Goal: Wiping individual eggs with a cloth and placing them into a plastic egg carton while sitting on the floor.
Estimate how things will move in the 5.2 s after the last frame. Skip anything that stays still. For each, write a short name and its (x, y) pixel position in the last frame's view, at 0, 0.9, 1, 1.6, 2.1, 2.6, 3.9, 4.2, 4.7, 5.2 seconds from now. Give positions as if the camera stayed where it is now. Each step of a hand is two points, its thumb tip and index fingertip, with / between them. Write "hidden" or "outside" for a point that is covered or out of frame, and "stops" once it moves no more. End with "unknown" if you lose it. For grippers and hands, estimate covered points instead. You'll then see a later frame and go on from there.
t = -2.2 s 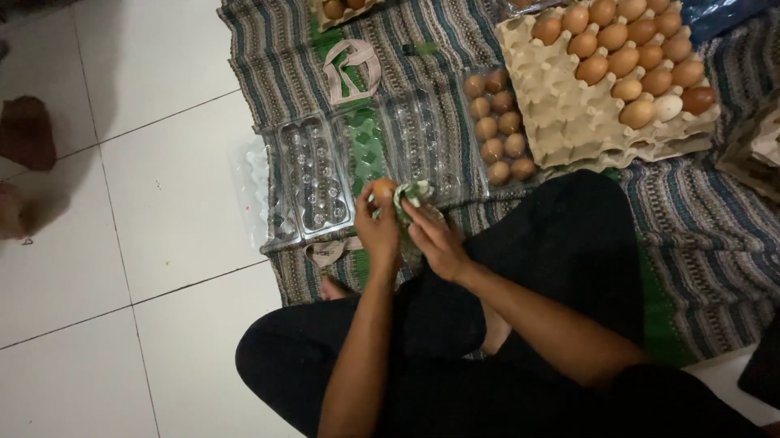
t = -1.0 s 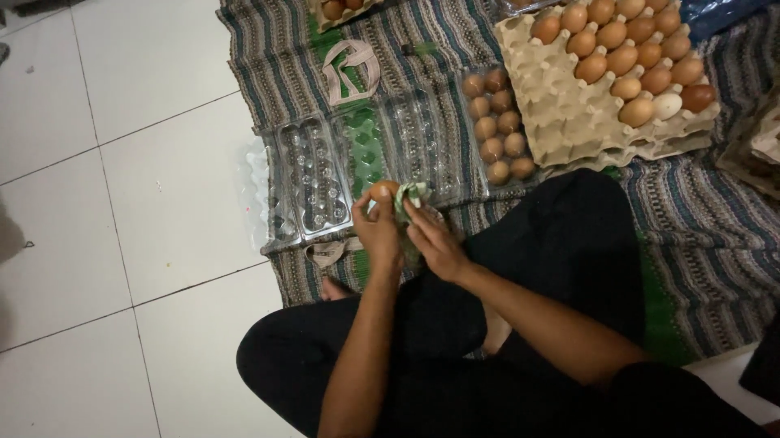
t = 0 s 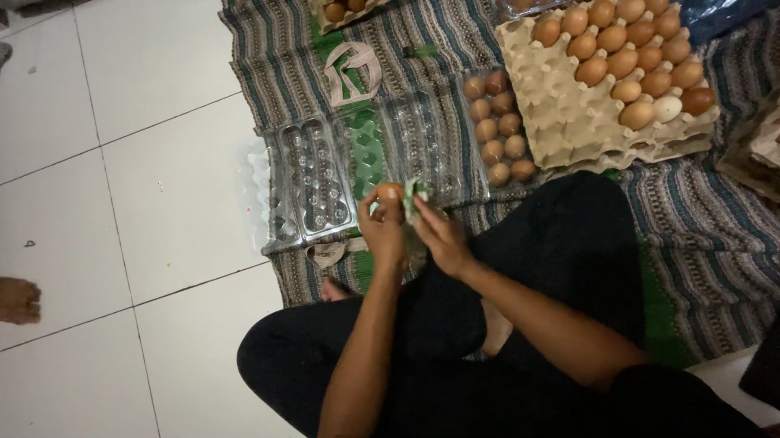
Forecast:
brown egg: (389, 193) (415, 197) (409, 193) (408, 194) (417, 195) (414, 195) (427, 199) (425, 200) (400, 193) (394, 195)
green and white checked cloth: (416, 202) (430, 213) (425, 208) (425, 209) (429, 212) (428, 210) (436, 214) (435, 213) (423, 197) (420, 198)
left hand: (388, 195)/(373, 190) (419, 195)/(403, 186) (416, 192)/(399, 183) (415, 195)/(399, 180) (424, 196)/(408, 188) (420, 198)/(410, 183) (434, 198)/(424, 186) (436, 199)/(419, 186) (404, 192)/(393, 187) (393, 194)/(383, 194)
right hand: (418, 214)/(415, 192) (430, 190)/(426, 178) (426, 202)/(425, 184) (427, 201)/(427, 185) (430, 189)/(425, 176) (435, 193)/(426, 183) (439, 185)/(438, 179) (433, 186)/(428, 184) (418, 207)/(419, 195) (410, 214)/(406, 202)

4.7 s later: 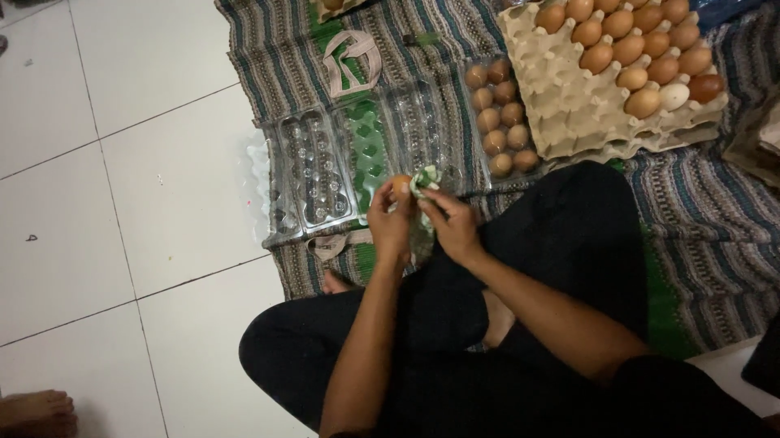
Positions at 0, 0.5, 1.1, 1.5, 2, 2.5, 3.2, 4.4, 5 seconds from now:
left hand: (405, 185)/(394, 180) (394, 187)/(384, 186) (390, 187)/(382, 188) (402, 182)/(387, 181) (421, 188)/(399, 183) (417, 187)/(396, 175) (413, 184)/(390, 179) (402, 186)/(390, 183) (409, 184)/(395, 180)
right hand: (419, 200)/(420, 187) (410, 206)/(407, 195) (407, 216)/(406, 194) (412, 210)/(412, 188) (427, 191)/(426, 177) (418, 205)/(420, 182) (427, 204)/(426, 182) stops

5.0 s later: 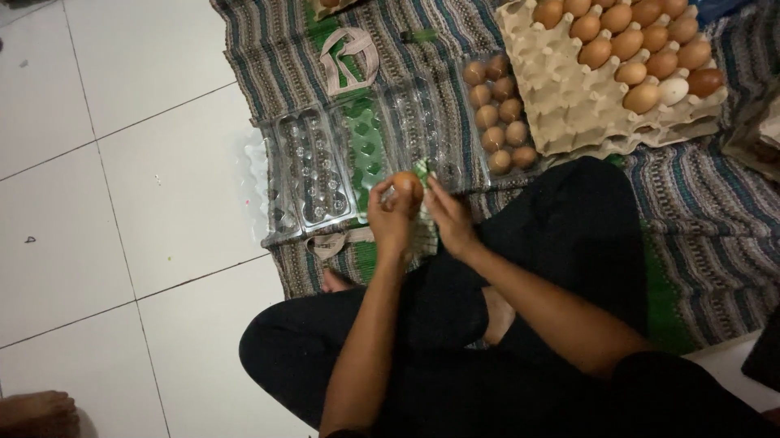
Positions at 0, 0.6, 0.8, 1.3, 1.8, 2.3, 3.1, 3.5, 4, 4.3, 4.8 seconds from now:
brown egg: (406, 184) (399, 183) (385, 182) (386, 183) (393, 182) (407, 182) (402, 184) (402, 185) (413, 187) (400, 179) (391, 178)
green and white checked cloth: (424, 202) (420, 194) (410, 192) (413, 189) (415, 188) (423, 193) (420, 190) (419, 189) (427, 199) (419, 186) (417, 184)
left hand: (407, 182)/(393, 178) (401, 183)/(388, 175) (389, 177)/(375, 173) (383, 181)/(372, 176) (400, 180)/(383, 173) (412, 181)/(398, 175) (407, 182)/(397, 175) (408, 183)/(398, 175) (414, 181)/(406, 174) (401, 176)/(394, 170) (388, 178)/(384, 176)
right hand: (425, 197)/(424, 177) (419, 205)/(419, 182) (407, 216)/(404, 190) (408, 212)/(406, 186) (414, 209)/(411, 185) (423, 197)/(421, 179) (425, 199)/(420, 180) (428, 190)/(419, 178) (435, 185)/(426, 173) (420, 200)/(417, 179) (410, 212)/(408, 185)

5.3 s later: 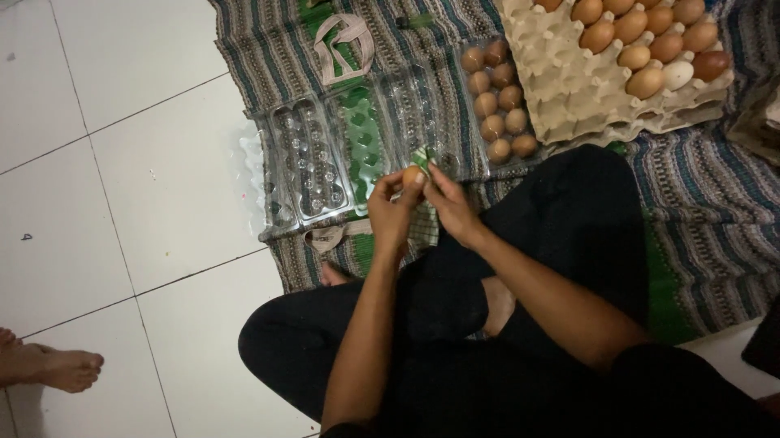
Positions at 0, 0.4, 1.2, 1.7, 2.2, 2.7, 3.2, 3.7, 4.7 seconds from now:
brown egg: (413, 178) (380, 175) (392, 177) (389, 175) (384, 173) (379, 175) (380, 175) (422, 181) (386, 172)
green and white checked cloth: (424, 197) (413, 173) (416, 183) (413, 182) (409, 180) (409, 178) (411, 177) (432, 202) (412, 177)
left hand: (420, 174)/(404, 168) (371, 171)/(373, 172) (389, 168)/(387, 175) (383, 165)/(382, 169) (376, 172)/(374, 173) (370, 174)/(367, 172) (377, 171)/(371, 169) (422, 177)/(414, 166) (388, 172)/(379, 163)
right hand: (422, 180)/(424, 161) (396, 216)/(392, 180) (415, 198)/(412, 172) (408, 205)/(408, 175) (405, 209)/(403, 177) (398, 212)/(392, 180) (398, 215)/(393, 180) (434, 169)/(428, 160) (402, 209)/(400, 176)

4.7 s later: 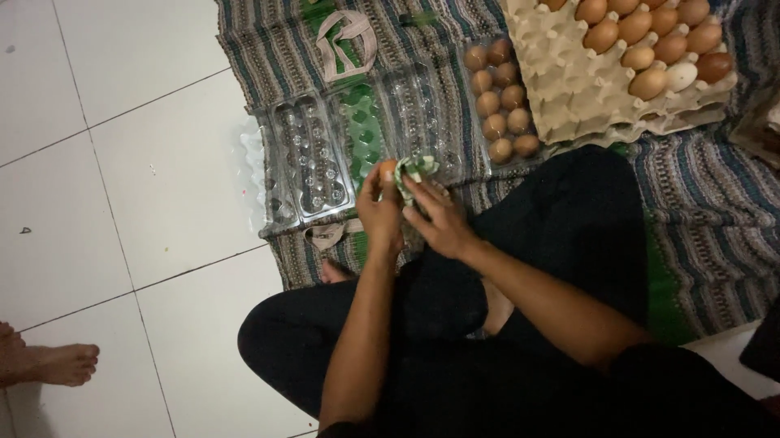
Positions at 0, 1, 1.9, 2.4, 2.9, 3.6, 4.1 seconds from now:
brown egg: (388, 170) (418, 181) (411, 177) (420, 184) (419, 181) (426, 183) (401, 172)
green and white checked cloth: (414, 175) (429, 199) (427, 197) (431, 203) (431, 202) (435, 199) (423, 175)
left hand: (390, 170)/(381, 161) (421, 181)/(413, 165) (419, 178)/(407, 165) (431, 183)/(417, 171) (427, 180)/(416, 167) (438, 181)/(429, 167) (405, 172)/(405, 160)
right hand: (404, 207)/(402, 174) (431, 172)/(425, 162) (432, 169)/(424, 158) (439, 167)/(430, 161) (442, 165)/(434, 160) (427, 161)/(435, 154) (422, 190)/(417, 175)

